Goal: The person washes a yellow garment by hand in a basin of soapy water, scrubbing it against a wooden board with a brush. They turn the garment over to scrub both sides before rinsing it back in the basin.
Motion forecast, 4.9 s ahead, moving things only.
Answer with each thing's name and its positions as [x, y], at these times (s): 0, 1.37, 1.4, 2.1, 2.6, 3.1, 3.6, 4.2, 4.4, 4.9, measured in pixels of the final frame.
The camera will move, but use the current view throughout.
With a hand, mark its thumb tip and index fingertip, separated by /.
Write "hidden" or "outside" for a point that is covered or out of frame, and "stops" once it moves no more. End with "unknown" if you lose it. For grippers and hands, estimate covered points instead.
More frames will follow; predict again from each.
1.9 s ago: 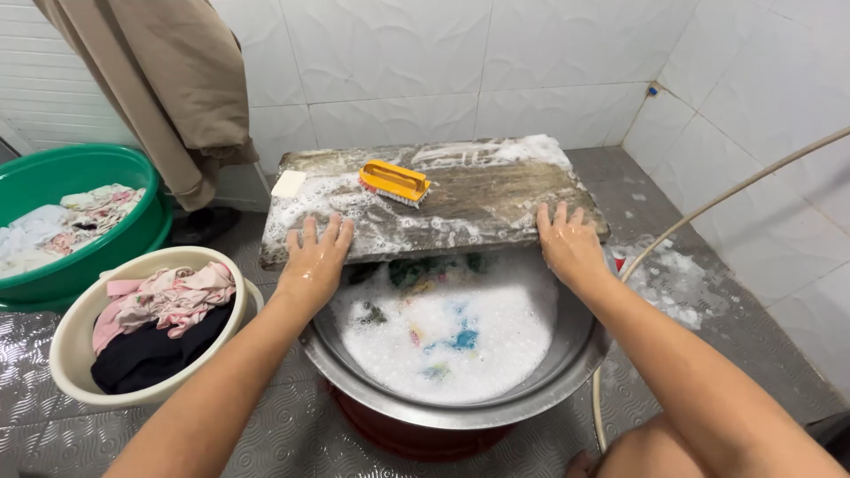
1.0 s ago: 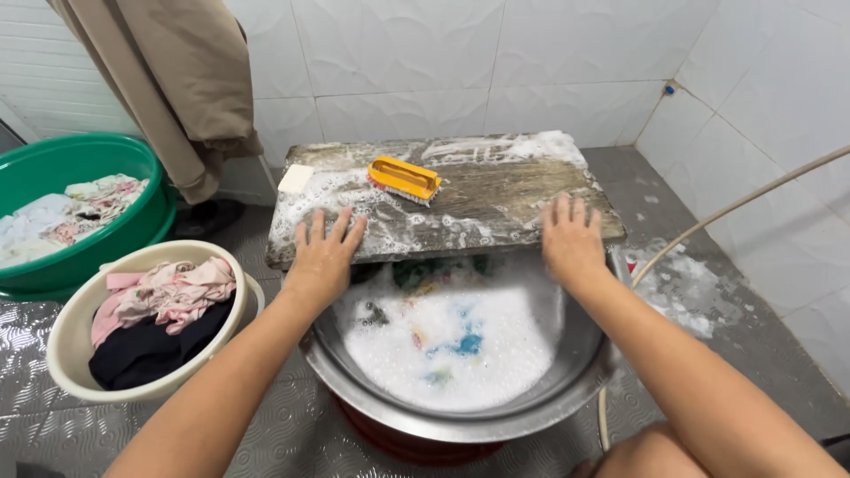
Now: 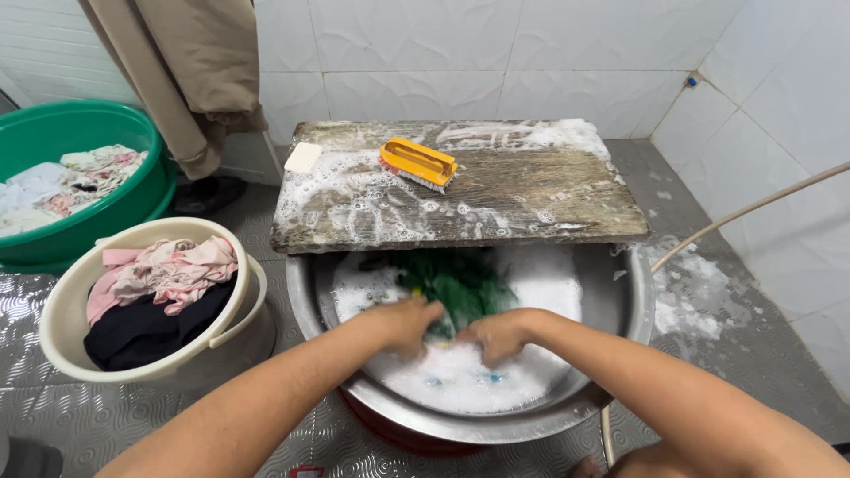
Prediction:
wooden washing board: [456, 185] [456, 185] [456, 185] [456, 185] [456, 185] [455, 184] [455, 214] [454, 212] [456, 211] [454, 205]
orange scrub brush: [417, 163] [417, 163] [417, 163] [417, 163] [417, 163] [417, 163] [417, 163] [417, 163] [417, 163] [423, 184]
yellow patterned garment: [422, 303] [505, 240] [501, 244] [484, 276] [544, 185] [544, 185] [544, 185] [544, 185] [544, 185] [527, 191]
left hand: [418, 357]/[437, 315] [462, 180]/[447, 177] [464, 188]/[441, 181] [462, 220]/[462, 217] [436, 249]/[417, 205] [377, 237]/[399, 196] [367, 285]/[396, 235] [378, 279]/[407, 230] [374, 276]/[412, 228] [410, 206]/[417, 153]
right hand: [495, 363]/[458, 335] [489, 203]/[461, 198] [488, 203]/[459, 196] [477, 212]/[460, 222] [537, 208]/[545, 173] [569, 236]/[568, 197] [595, 267]/[584, 225] [589, 258]/[583, 220] [590, 259]/[582, 221] [521, 205]/[538, 160]

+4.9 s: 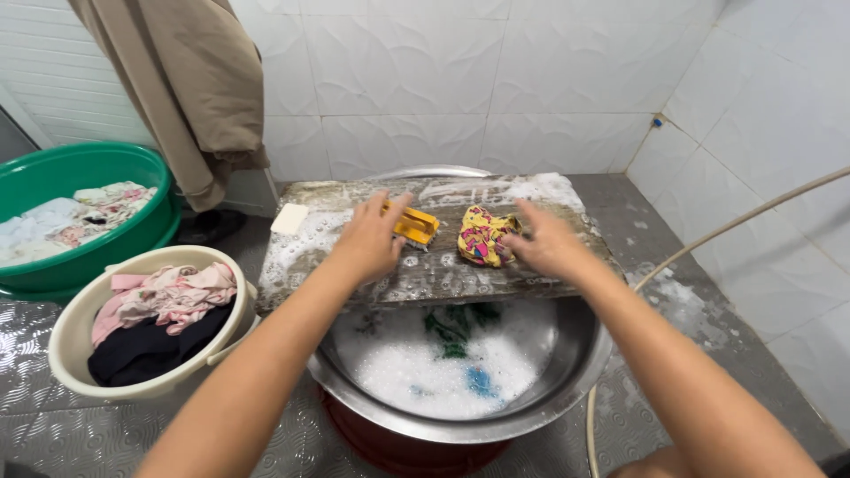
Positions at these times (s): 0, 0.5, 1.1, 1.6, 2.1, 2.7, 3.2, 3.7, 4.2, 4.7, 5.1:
orange scrub brush: [410, 226] [483, 192] [564, 219] stops
yellow patterned garment: [487, 236] [499, 222] [558, 234] [484, 244] [400, 295] [437, 271] [448, 252] [439, 271] [432, 228] [414, 250] [407, 241]
left hand: [402, 240]/[408, 193] [468, 197]/[475, 181] [556, 213]/[541, 197] [396, 199]/[406, 199] [410, 185]/[409, 202] [416, 275]/[408, 258] [350, 196]/[343, 192] [371, 242]/[358, 242] [328, 150]/[331, 154] [335, 129]/[337, 139] [333, 128]/[327, 96]
right hand: [503, 240]/[517, 199] [486, 270]/[489, 237] [535, 240]/[527, 237] [513, 233]/[508, 192] [453, 236]/[458, 238] [534, 163]/[530, 171] [563, 181]/[533, 184] [499, 218]/[493, 226] [577, 161]/[555, 163] [494, 214]/[490, 228] [469, 232]/[457, 227]

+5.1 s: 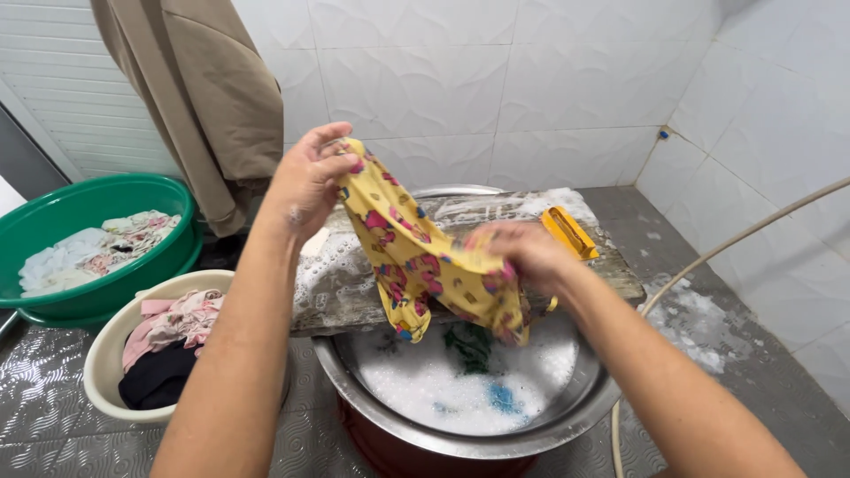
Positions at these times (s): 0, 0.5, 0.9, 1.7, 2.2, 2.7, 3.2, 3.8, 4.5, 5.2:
yellow patterned garment: [432, 259] [470, 230] [490, 201] [461, 282] [461, 293] [461, 294] [465, 295] [465, 293] stops
white soap bar: [316, 242] [316, 242] [316, 242] [316, 242] [316, 242] [316, 242] [316, 242] [316, 242] [310, 252] [445, 254]
left hand: [353, 157]/[346, 127] [348, 145]/[341, 144] [314, 87]/[311, 97] [370, 227]/[362, 222] [374, 240]/[362, 238] [368, 292]/[352, 282] [443, 277]/[430, 252] [428, 274]/[413, 246] [416, 298]/[419, 270] [423, 282]/[409, 252]
right hand: [484, 250]/[471, 246] [583, 156]/[579, 151] [673, 105]/[671, 107] [525, 220]/[531, 217] [518, 228]/[525, 217] [477, 275]/[479, 246] [486, 268]/[496, 243] [484, 272]/[491, 247] [304, 263]/[304, 235] [467, 300]/[463, 312]

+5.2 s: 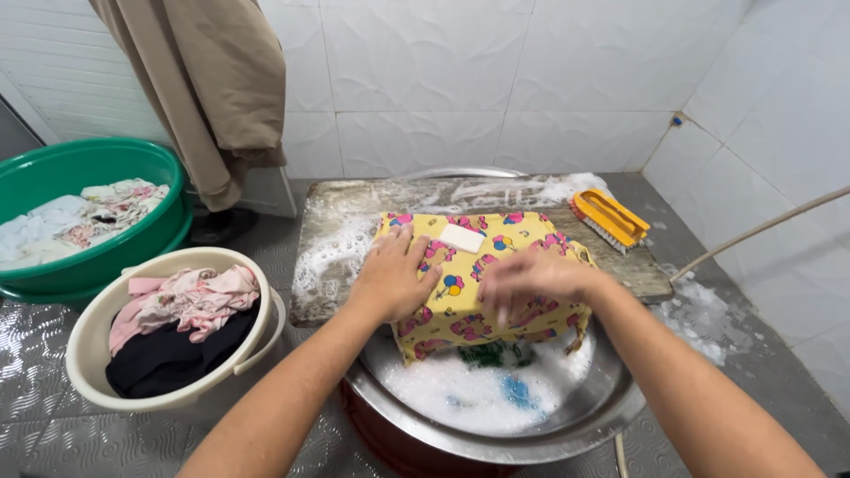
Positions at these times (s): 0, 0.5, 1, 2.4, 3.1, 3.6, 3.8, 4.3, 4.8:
white soap bar: [461, 238] [461, 238] [434, 252] hidden [425, 301] [563, 241] [540, 271] [477, 275] [412, 279]
left hand: [438, 268]/[422, 235] [439, 269]/[422, 235] [415, 260]/[407, 232] [395, 256]/[393, 232] [419, 247]/[397, 233] [466, 273]/[457, 242] [465, 271]/[454, 239] [448, 271]/[444, 241] [397, 251]/[395, 229]
right hand: [488, 289]/[482, 300] [455, 406]/[466, 411] [437, 269]/[428, 244] [473, 247]/[472, 222] [440, 316]/[420, 289] [554, 274]/[538, 253] [535, 284]/[529, 260] [473, 293]/[473, 259] [409, 294]/[393, 270]

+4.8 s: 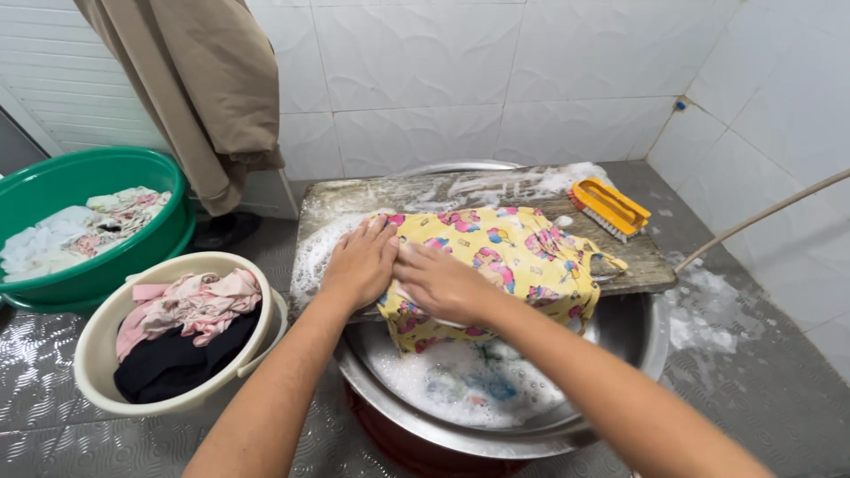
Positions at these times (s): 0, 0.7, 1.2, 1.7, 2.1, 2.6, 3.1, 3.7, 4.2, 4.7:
orange scrub brush: [610, 208] [610, 208] [610, 208] [610, 208] [610, 208] [610, 208] [610, 208] [444, 267] [437, 283] [483, 276]
white soap bar: [409, 272] hidden hidden hidden hidden hidden [332, 203] stops
left hand: [394, 244]/[392, 223] [380, 249]/[389, 227] [362, 249]/[380, 225] [376, 241]/[382, 227] [389, 245]/[386, 231] [406, 268]/[407, 243] [412, 267]/[417, 244] [406, 268]/[401, 237] stops
right hand: [406, 287]/[390, 264] [483, 247]/[476, 226] [405, 241]/[408, 216] [506, 250]/[509, 229] [503, 275]/[503, 253] [449, 201]/[455, 195] [486, 183]/[497, 177] [440, 284]/[445, 255] [433, 296]/[450, 272] [485, 289]/[499, 262]

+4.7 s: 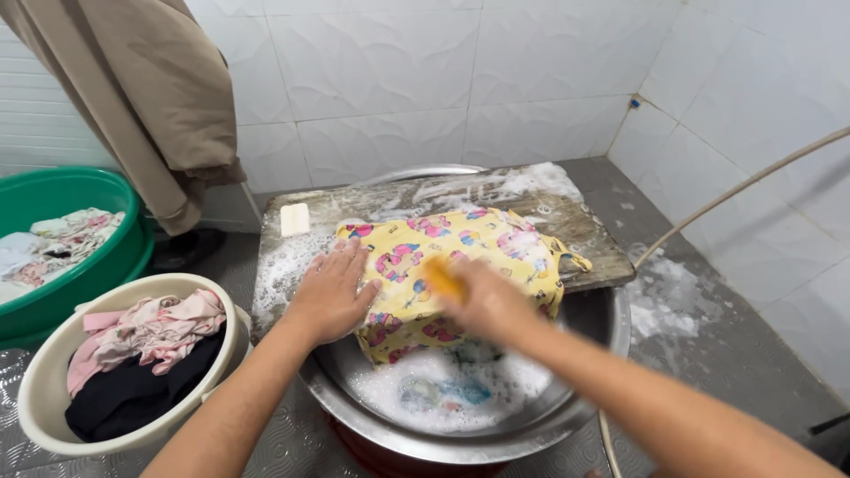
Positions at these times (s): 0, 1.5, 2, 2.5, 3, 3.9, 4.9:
orange scrub brush: [449, 281] [479, 215] [412, 254] [382, 280] [405, 185] [560, 195] [487, 237]
yellow patterned garment: [452, 279] [441, 278] [455, 272] [453, 269] [454, 271] [459, 269] [484, 269]
left hand: [376, 284]/[362, 247] [357, 311]/[339, 258] [357, 319]/[326, 253] [359, 318]/[325, 251] [361, 316]/[332, 249] [371, 188]/[368, 194] [430, 284]/[407, 242]
right hand: [451, 295]/[465, 266] [461, 228]/[482, 212] [408, 276]/[424, 259] [383, 302]/[396, 282] [387, 204]/[404, 192] [557, 230]/[552, 193] [480, 256]/[486, 222]

